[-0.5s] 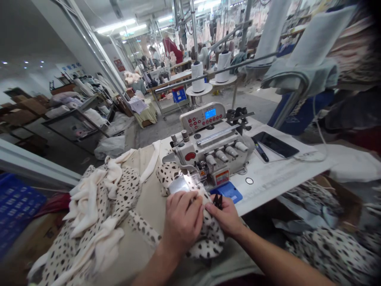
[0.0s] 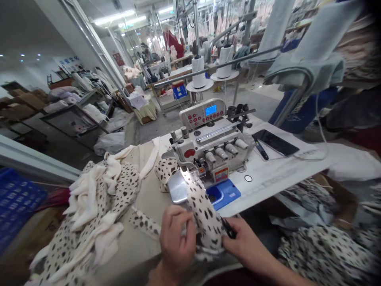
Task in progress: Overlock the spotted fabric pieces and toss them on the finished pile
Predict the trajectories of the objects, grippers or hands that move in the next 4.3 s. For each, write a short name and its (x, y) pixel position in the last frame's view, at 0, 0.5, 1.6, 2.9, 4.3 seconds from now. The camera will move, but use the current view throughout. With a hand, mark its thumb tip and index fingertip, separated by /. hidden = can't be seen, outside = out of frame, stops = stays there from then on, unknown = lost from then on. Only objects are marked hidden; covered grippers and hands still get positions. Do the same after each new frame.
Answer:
long spotted fabric band: (201, 207) (199, 202) (198, 215) stops
black thread snips: (228, 228) (226, 231) (214, 187) (215, 202) (213, 205)
left hand: (190, 218)/(194, 214) (224, 268)/(217, 242) (210, 256)/(203, 237) (209, 258)/(202, 236) (219, 263)/(213, 245)
right hand: (221, 239)/(215, 240) (217, 244)/(214, 242) (209, 186)/(205, 187) (214, 200)/(210, 204) (203, 212)/(203, 214)

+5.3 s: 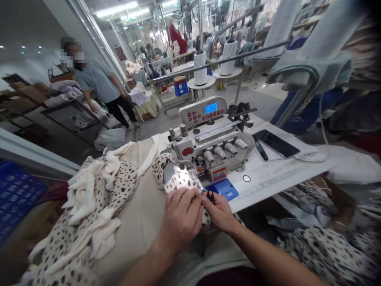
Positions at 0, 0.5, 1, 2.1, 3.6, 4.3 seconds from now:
long spotted fabric band: (177, 180) (173, 172) (173, 171) (164, 166) (162, 178) (163, 213)
black thread snips: (210, 197) (210, 196) (211, 196) (213, 196) (191, 204) (233, 193)
left hand: (199, 206)/(203, 195) (200, 206)/(203, 196) (200, 205)/(204, 196) (196, 203)/(201, 194) (181, 219)/(181, 222) (187, 244)/(186, 246)
right hand: (202, 197)/(200, 204) (202, 196)/(200, 204) (203, 197)/(200, 203) (202, 196)/(203, 202) (186, 210)/(179, 209) (220, 198)/(229, 205)

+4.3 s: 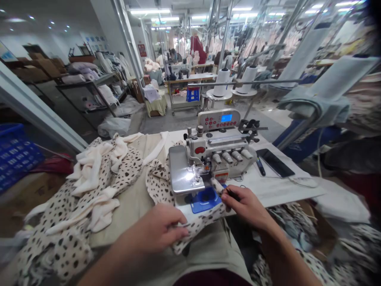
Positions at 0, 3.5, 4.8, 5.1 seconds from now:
long spotted fabric band: (167, 199) outside hidden hidden
black thread snips: (232, 194) hidden (216, 231) (201, 214)
left hand: (185, 228)/(184, 230) outside (150, 230)/(145, 241) (136, 172)/(133, 171)

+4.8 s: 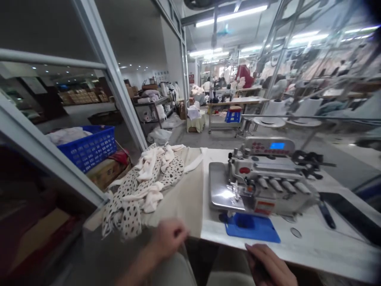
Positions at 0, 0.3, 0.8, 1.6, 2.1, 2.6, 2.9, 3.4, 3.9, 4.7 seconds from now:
black thread snips: (255, 261) (238, 234) (232, 234) (203, 224) (210, 225) (211, 229) (212, 232) (183, 240) (200, 229) (231, 209)
curved spotted fabric piece: hidden (174, 167) (185, 175) (184, 204) (187, 208) (191, 210) (192, 209) (197, 211) (201, 213) (218, 214)
spotted fabric strip: hidden hidden hidden (126, 187) (123, 191) (131, 171) (161, 175) (139, 193) (137, 201) (168, 191)
left hand: (186, 228)/(181, 236) (179, 175)/(177, 174) (186, 166)/(192, 166) (136, 182)/(133, 182) (134, 184)/(127, 187) (133, 162)/(132, 156) (158, 172)/(156, 157) (163, 201)/(167, 199) (160, 186)/(158, 187) (217, 199)/(216, 199)
right hand: (254, 258)/(248, 249) (232, 229)/(229, 226) (228, 233)/(225, 228) (201, 226)/(201, 219) (208, 224)/(213, 222) (217, 228)/(212, 222) (218, 229)/(212, 220) (191, 236)/(185, 235) (174, 217)/(170, 218) (217, 205)/(214, 207)

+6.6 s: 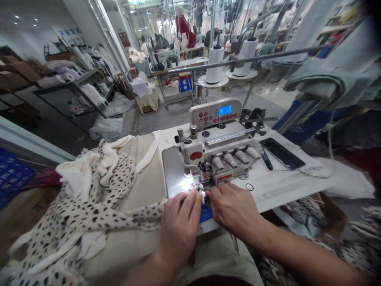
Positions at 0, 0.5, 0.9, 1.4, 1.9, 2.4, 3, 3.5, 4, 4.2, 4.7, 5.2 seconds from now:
black thread snips: (207, 193) (209, 193) (214, 202) (226, 211) (199, 214) (229, 209) (198, 223) (172, 235) (175, 237) (174, 249) (213, 198) (264, 189)
curved spotted fabric piece: (199, 221) (199, 221) (197, 223) (194, 221) (188, 229) (208, 209) (149, 234) (149, 233) (147, 237) (137, 248) (157, 253) (157, 253)
spotted fabric strip: (119, 219) (120, 218) (121, 216) (113, 217) (97, 224) (103, 229) (82, 246) (83, 252) stops
spotted fabric strip: hidden hidden hidden hidden hidden hidden hidden (83, 179) (43, 164) outside (143, 190) (216, 211)
left hand: (197, 209)/(202, 196) (194, 206)/(199, 197) (192, 205)/(200, 194) (186, 180)/(185, 184) (179, 199)/(184, 196) (196, 208)/(205, 207) (78, 260)/(93, 254) (97, 175)/(93, 173) (0, 134)/(20, 135) outside (126, 225)/(75, 165) (183, 228)/(181, 207)
right hand: (211, 192)/(216, 200) (214, 192)/(217, 201) (224, 207)/(224, 216) (233, 219)/(226, 214) (190, 213)/(190, 210) (214, 211)/(214, 208) (169, 235)/(167, 232) (177, 232)/(170, 229) (179, 235)/(168, 231) (173, 241)/(163, 240) (195, 201)/(193, 199) (265, 193)/(255, 184)

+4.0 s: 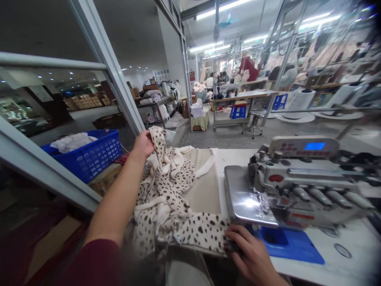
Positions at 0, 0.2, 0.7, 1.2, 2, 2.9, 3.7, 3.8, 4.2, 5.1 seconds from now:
black thread snips: (232, 247) (240, 253) (302, 220) (380, 257) (322, 250) (255, 250) (243, 233) (243, 233) (245, 233) (267, 222)
curved spotted fabric piece: (205, 231) (205, 232) (239, 238) (239, 238) (219, 230) (211, 225) (194, 222) (194, 222) (196, 223) (243, 226)
spotted fabric strip: (159, 147) (163, 134) (244, 182) (293, 243) (373, 260) (332, 251) (321, 251) (321, 251) (320, 251) (343, 263)
left hand: (153, 127)/(158, 129) (153, 117)/(158, 116) (249, 194)/(223, 150) (255, 236)/(251, 217) (250, 247)/(255, 235) (219, 222)/(219, 222) (225, 227)/(220, 217) (225, 228)/(222, 219) (234, 239)/(228, 224) (249, 218)/(246, 205)
right hand: (236, 247)/(225, 237) (238, 246)/(229, 239) (279, 214)/(275, 211) (380, 263)/(360, 243) (305, 251)/(300, 255) (251, 249)/(243, 249) (233, 230)/(231, 233) (232, 229)/(233, 233) (232, 228)/(235, 233) (250, 219)/(249, 217)

